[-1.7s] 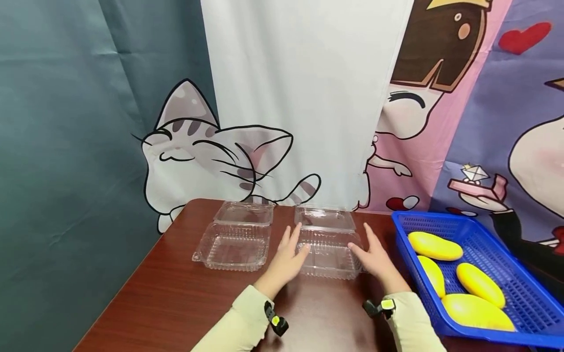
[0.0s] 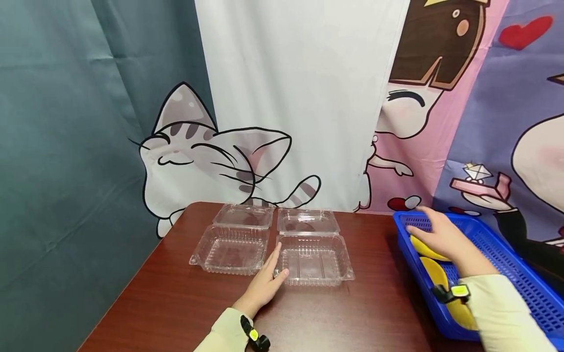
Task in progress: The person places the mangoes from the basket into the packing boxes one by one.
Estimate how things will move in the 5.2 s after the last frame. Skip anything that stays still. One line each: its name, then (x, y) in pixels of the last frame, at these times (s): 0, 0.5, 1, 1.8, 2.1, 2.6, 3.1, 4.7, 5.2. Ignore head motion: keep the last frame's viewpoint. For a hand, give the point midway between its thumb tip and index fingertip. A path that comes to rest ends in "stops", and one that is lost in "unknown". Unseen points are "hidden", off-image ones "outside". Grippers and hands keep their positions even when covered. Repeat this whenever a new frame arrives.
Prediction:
small yellow mango: (479, 283) (474, 279) (429, 269) (324, 246) (298, 258) (292, 262) (298, 268) stops
large yellow mango: (463, 315) (463, 315) (463, 315) (463, 315) (463, 315) (463, 315) (463, 315) hidden (446, 254)
right hand: (414, 221) (470, 281) unknown

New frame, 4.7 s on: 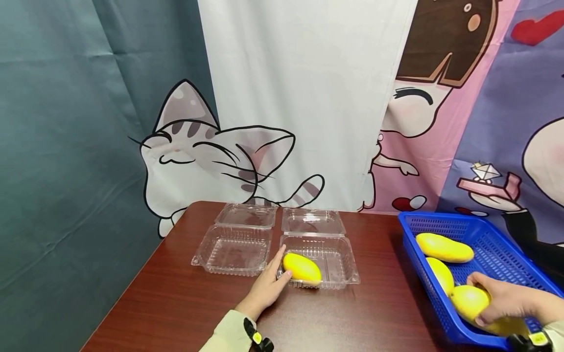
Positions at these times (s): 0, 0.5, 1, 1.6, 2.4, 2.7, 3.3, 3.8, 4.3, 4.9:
clear plastic clamshell box: (317, 250) (317, 250) (317, 251) (316, 250) (317, 251) (317, 256) (320, 261) (322, 260) (325, 261) (326, 275)
large yellow mango: hidden (459, 259) (376, 236) (333, 257) (326, 265) (333, 242) stops
left hand: (287, 260) (287, 260) (287, 260) (287, 260) (287, 263) (283, 258) (280, 246) (287, 248) (286, 237) (285, 244)

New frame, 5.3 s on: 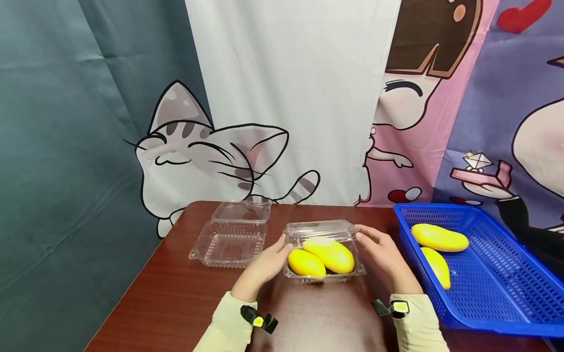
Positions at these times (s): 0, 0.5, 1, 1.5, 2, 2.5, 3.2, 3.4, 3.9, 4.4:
clear plastic clamshell box: (323, 251) (321, 240) (320, 238) (319, 237) (317, 234) (318, 233) (318, 234) (320, 233) (330, 234) (358, 237)
left hand: (288, 240) (290, 238) (288, 242) (286, 242) (288, 249) (287, 248) (287, 245) (286, 238) (302, 239) (326, 243)
right hand: (357, 232) (356, 233) (354, 242) (356, 244) (352, 246) (352, 245) (354, 244) (356, 238) (366, 239) (394, 239)

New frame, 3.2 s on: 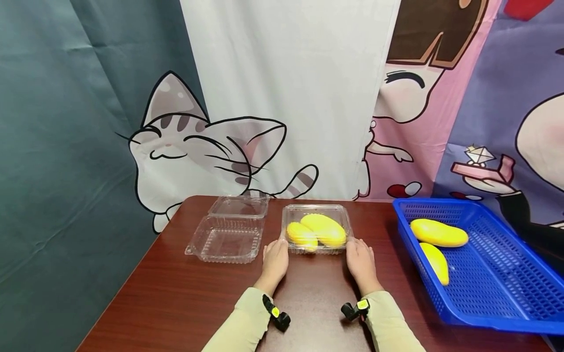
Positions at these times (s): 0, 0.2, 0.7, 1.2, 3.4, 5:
clear plastic clamshell box: (316, 230) (318, 229) (328, 230) (356, 233) stops
clear plastic clamshell box: (231, 230) (231, 230) (231, 230) (231, 230) (278, 239) (284, 238)
small yellow mango: (435, 262) (435, 262) (435, 262) (435, 262) (442, 258) (263, 254)
left hand: (285, 241) (283, 234) (299, 235) (324, 239) (242, 239) (247, 241)
right hand: (352, 240) (354, 234) (364, 235) (393, 236) (438, 243) (262, 248)

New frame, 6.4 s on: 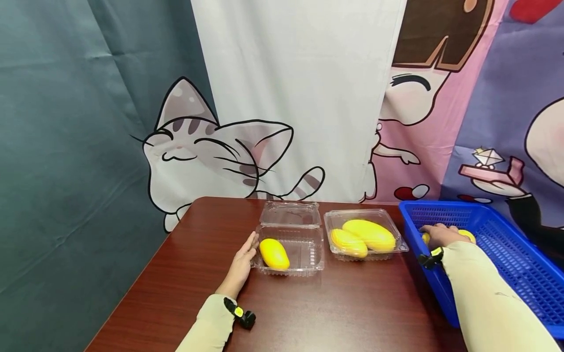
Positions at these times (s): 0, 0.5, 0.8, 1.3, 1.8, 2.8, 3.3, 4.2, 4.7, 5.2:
clear plastic clamshell box: (290, 240) (290, 240) (290, 240) (290, 241) (290, 241) (290, 241) (281, 251) (279, 247) stops
long yellow mango: (448, 237) (436, 235) (427, 198) (344, 197) (299, 232) (293, 250) (287, 263) stops
left hand: (253, 242) (253, 242) (253, 242) (254, 242) (253, 242) (253, 243) (242, 252) (237, 230) (236, 227) (235, 224)
right hand: (427, 241) (436, 230) (422, 193) (353, 186) (306, 220) (309, 247) (308, 247) (309, 234) (309, 233) (308, 229)

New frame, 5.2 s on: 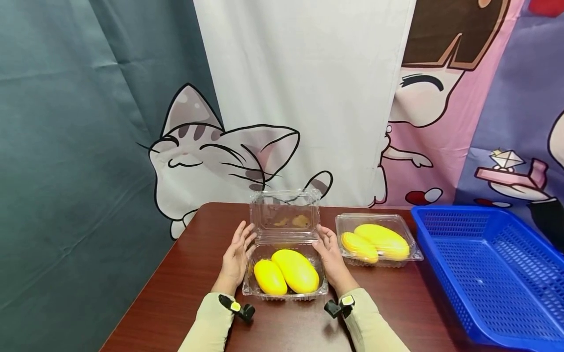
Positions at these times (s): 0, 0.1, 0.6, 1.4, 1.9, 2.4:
clear plastic clamshell box: (285, 250) (285, 250) (284, 260) (281, 241) (285, 237) (284, 236)
left hand: (242, 231) (242, 229) (240, 225) (246, 232) (252, 238) (247, 243)

